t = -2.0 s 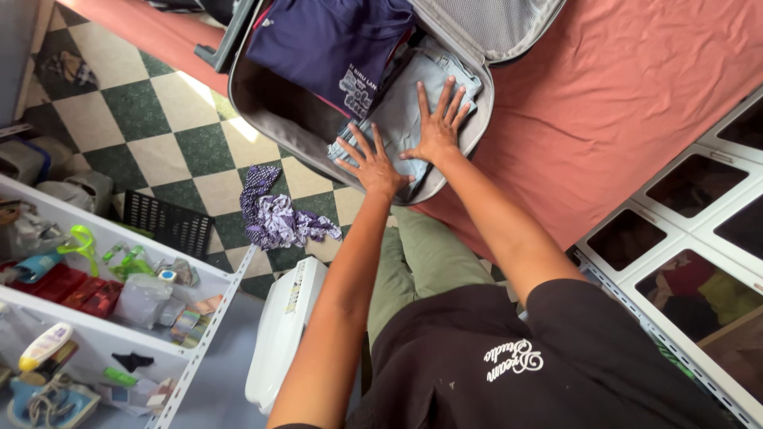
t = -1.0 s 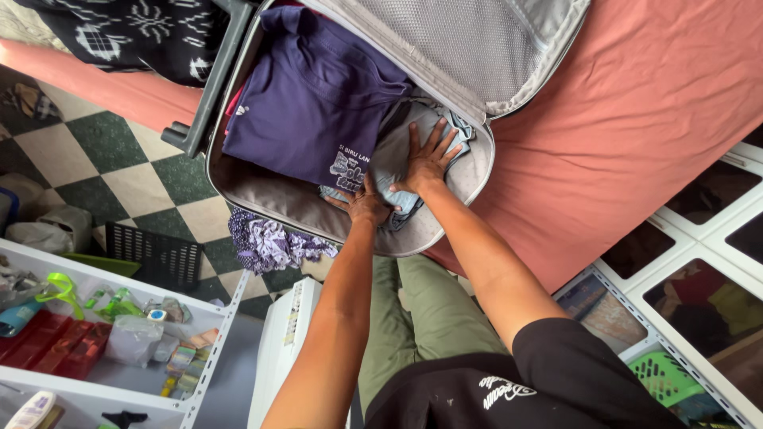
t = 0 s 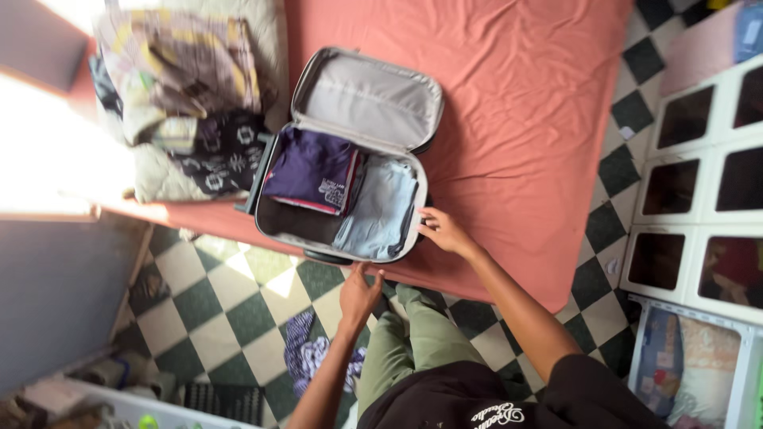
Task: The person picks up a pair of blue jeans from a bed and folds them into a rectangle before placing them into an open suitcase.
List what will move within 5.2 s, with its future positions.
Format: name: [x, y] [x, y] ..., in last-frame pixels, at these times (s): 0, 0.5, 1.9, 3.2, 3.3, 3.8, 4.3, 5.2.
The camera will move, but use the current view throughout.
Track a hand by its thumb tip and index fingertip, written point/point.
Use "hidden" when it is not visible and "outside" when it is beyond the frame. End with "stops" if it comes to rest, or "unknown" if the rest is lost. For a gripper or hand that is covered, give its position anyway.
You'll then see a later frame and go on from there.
left hand: [382, 272]/[368, 263] [346, 285]/[337, 270] [522, 355]/[519, 341] [743, 264]/[727, 250] [743, 246]/[727, 233] outside/[760, 163] outside outside
right hand: [419, 228]/[420, 210] [417, 262]/[418, 246] [595, 399]/[594, 381] outside outside outside outside outside

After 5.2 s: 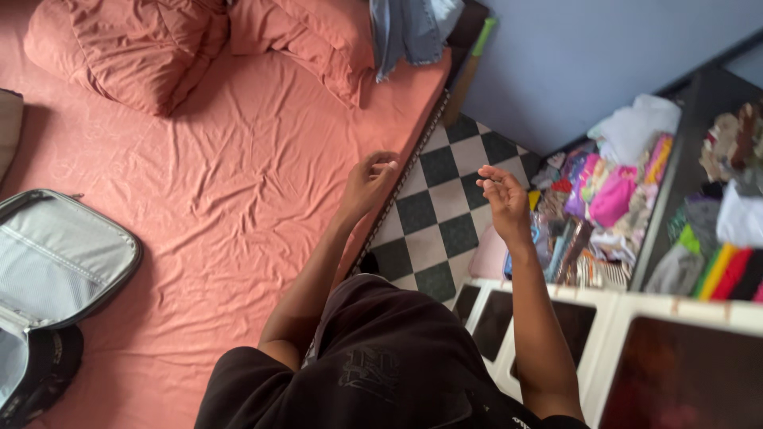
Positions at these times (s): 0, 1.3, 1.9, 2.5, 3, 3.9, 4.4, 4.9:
ripped blue jeans: [399, 30] [399, 30] [399, 30] outside outside [289, 196] [296, 213] [297, 207]
left hand: [392, 165]/[395, 156] [296, 40]/[295, 37] [288, 46]/[284, 44] [277, 41]/[275, 42] [266, 26]/[274, 18] [309, 205]/[283, 209] [326, 261]/[270, 254] [298, 231]/[285, 234]
right hand: [487, 182]/[485, 168] outside outside outside [336, 31]/[325, 36] [266, 168]/[229, 164] [250, 157]/[267, 155] [272, 153]/[265, 148]

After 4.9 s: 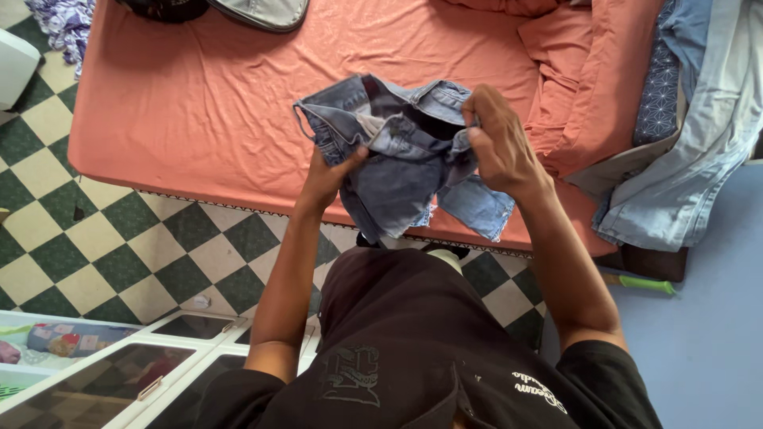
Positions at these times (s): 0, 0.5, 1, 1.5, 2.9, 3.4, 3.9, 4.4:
ripped blue jeans: [396, 155] [381, 147] [385, 143] [389, 141] [421, 173] [416, 167] [421, 167] [424, 160]
left hand: [364, 152]/[359, 134] [364, 139]/[357, 128] [350, 135]/[343, 123] [357, 129]/[334, 91] [415, 130]/[415, 124] [411, 126]/[403, 121] [416, 127]/[416, 123] [434, 121]/[434, 121]
right hand: [471, 130]/[476, 119] [403, 162]/[410, 150] [426, 119]/[435, 113] [440, 103]/[452, 100] [429, 144]/[438, 111] [428, 129]/[442, 107] [437, 131]/[445, 116] [454, 121]/[462, 110]

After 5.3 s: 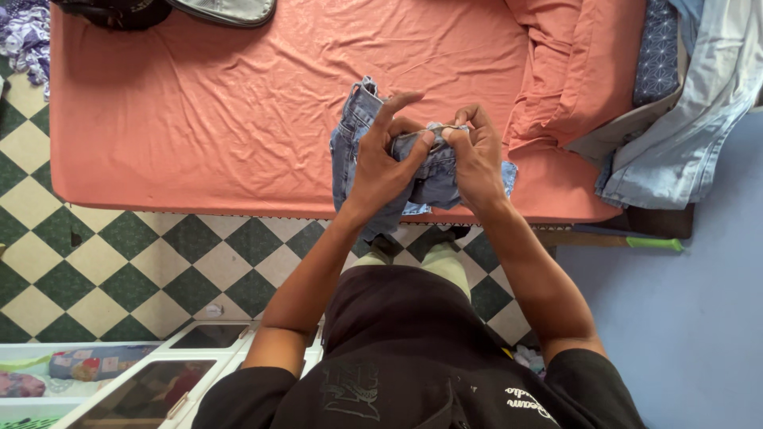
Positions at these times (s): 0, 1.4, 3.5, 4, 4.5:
ripped blue jeans: [417, 164] [345, 160] [11, 194] [12, 224] [13, 251]
left hand: [431, 136]/[419, 91] [372, 153]/[338, 113] outside unknown
right hand: [447, 129]/[456, 122] [370, 130]/[380, 120] [14, 64]/[42, 83] [170, 221]/[138, 200] outside

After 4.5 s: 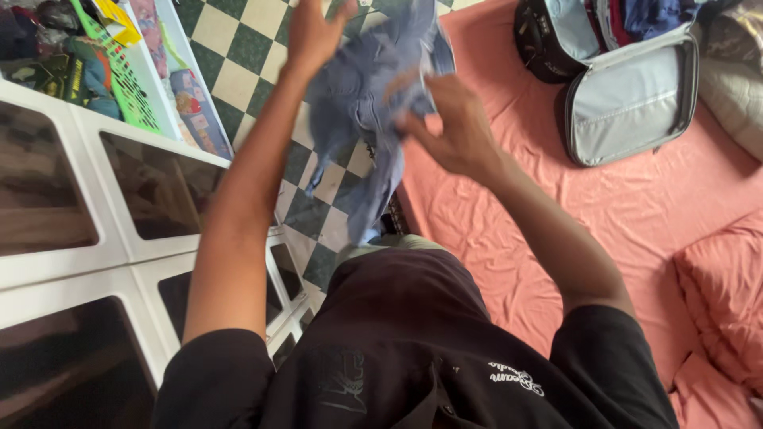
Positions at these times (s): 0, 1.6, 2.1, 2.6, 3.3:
ripped blue jeans: [376, 95] [501, 76] [508, 49] [554, 61] [553, 82]
left hand: [350, 5]/outside [394, 122]/[385, 108] [353, 9]/[336, 4] [543, 77]/outside [597, 30]/outside

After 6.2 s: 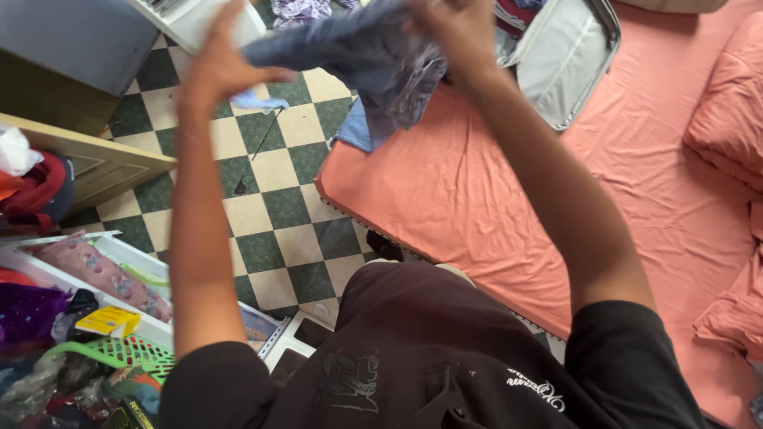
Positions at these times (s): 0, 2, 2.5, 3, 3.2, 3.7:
ripped blue jeans: [370, 60] [303, 64] [395, 152] [426, 195] [429, 196] [442, 224]
left hand: [285, 85]/[243, 2] [253, 135]/[246, 124] [390, 222]/[388, 210] [444, 273]/[444, 258] [451, 280]/[455, 263] [469, 302]/[476, 286]

